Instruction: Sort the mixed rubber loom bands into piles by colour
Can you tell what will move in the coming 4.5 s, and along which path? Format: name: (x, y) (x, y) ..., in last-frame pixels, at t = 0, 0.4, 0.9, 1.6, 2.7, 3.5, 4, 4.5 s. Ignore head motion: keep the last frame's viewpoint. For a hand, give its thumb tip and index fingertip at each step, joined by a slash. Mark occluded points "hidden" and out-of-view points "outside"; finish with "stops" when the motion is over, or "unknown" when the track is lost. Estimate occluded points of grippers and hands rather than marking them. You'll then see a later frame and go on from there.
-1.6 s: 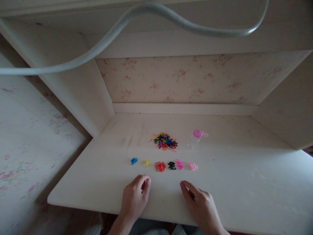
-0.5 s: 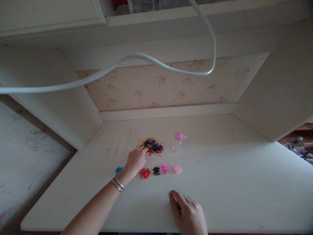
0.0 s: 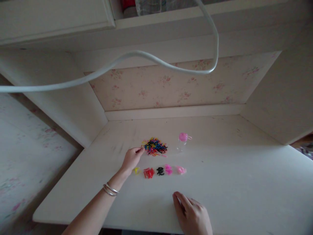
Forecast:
red loom band: (144, 148) (146, 163) (147, 175) hidden hidden hidden hidden hidden
left hand: (144, 148)/(144, 152) (144, 163)/(146, 164) (146, 181)/(147, 178) (129, 183)/(129, 192) stops
right hand: (176, 198)/(174, 198) (176, 199)/(173, 197) (175, 199)/(173, 197) (172, 179)/(172, 182) (156, 152)/(157, 154) (158, 152)/(158, 154) (157, 152)/(158, 153) (154, 153)/(155, 155)

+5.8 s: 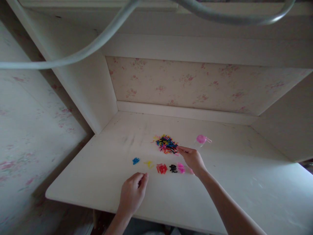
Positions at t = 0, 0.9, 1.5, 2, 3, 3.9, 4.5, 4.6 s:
light pink loom band: (177, 149) (196, 161) (195, 172) hidden hidden hidden hidden hidden
hot pink loom band: hidden hidden hidden (179, 154) (179, 154) (180, 155) (188, 167) hidden
left hand: (147, 175)/(145, 184) (147, 177)/(145, 186) (149, 178)/(146, 184) (149, 176)/(147, 182) (171, 168)/(171, 170) (180, 155)/(179, 157) (186, 168)/(185, 171) (180, 166)/(179, 167)
right hand: (178, 149)/(177, 148) (198, 164)/(197, 162) (203, 182)/(196, 174) (205, 180)/(201, 174) (212, 173)/(207, 174) stops

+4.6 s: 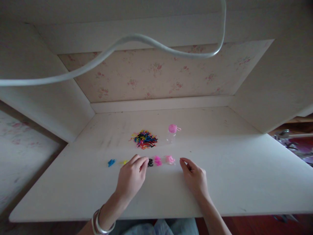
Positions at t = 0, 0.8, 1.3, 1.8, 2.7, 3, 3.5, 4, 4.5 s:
red loom band: hidden hidden hidden (141, 148) (132, 163) (132, 165) hidden hidden hidden
left hand: (147, 161)/(149, 161) (109, 180)/(111, 179) (107, 179)/(110, 177) (107, 180)/(111, 178) (108, 180)/(112, 178) (109, 181)/(113, 178) (111, 182)/(115, 180) (132, 159)/(135, 160) (140, 149)/(141, 150)
right hand: (182, 161)/(180, 162) (179, 163)/(179, 164) (161, 158)/(162, 159) (141, 145)/(144, 147) (135, 164)/(137, 165) (135, 164)/(136, 168) (170, 177)/(170, 175) (172, 176)/(170, 174) (173, 176)/(171, 172)

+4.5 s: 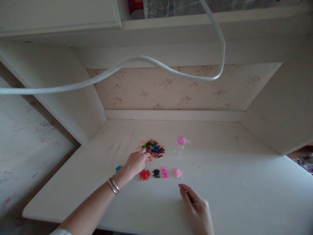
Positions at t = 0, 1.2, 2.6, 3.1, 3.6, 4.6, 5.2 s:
red loom band: (150, 159) (145, 164) (146, 156) (142, 173) (140, 173) hidden hidden
left hand: (148, 157)/(148, 159) (143, 165)/(143, 166) (145, 156)/(146, 158) (139, 175)/(139, 176) (138, 177)/(138, 177) (115, 187)/(115, 192) (115, 187)/(115, 191)
right hand: (182, 190)/(178, 186) (181, 190)/(178, 189) (181, 190)/(178, 188) (181, 191)/(179, 188) (181, 191)/(179, 188) (153, 168)/(152, 169) (144, 156)/(145, 159)

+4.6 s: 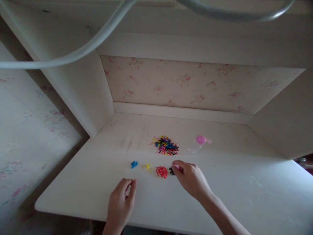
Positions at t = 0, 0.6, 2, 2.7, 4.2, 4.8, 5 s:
light pink loom band: hidden (160, 152) (177, 159) (200, 172) hidden hidden hidden
left hand: (136, 183)/(134, 188) (136, 184)/(135, 188) (139, 185)/(138, 188) (141, 185)/(138, 187) (176, 154)/(175, 156) (174, 153)/(173, 155) (173, 152)/(173, 155)
right hand: (174, 165)/(172, 166) (161, 153)/(160, 155) (180, 160)/(175, 160) (204, 172)/(198, 173) (212, 186)/(206, 184) stops

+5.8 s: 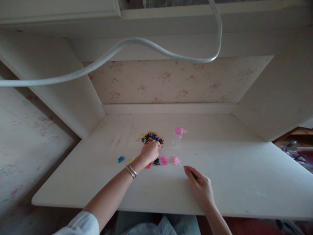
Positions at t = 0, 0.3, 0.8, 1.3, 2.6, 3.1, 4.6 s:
black loom band: (160, 146) (159, 147) (157, 157) (157, 159) hidden hidden hidden
black loom band: hidden hidden hidden hidden hidden (150, 148) (149, 158)
left hand: (159, 147)/(159, 148) (158, 145)/(157, 147) (157, 155)/(157, 158) (156, 156)/(156, 159) (115, 174)/(116, 183) (117, 175)/(118, 184) (119, 174)/(117, 185)
right hand: (187, 170)/(183, 169) (186, 170)/(183, 169) (186, 170)/(183, 169) (187, 170)/(184, 169) (147, 146)/(150, 148) (149, 148)/(149, 149) (150, 158)/(151, 165)

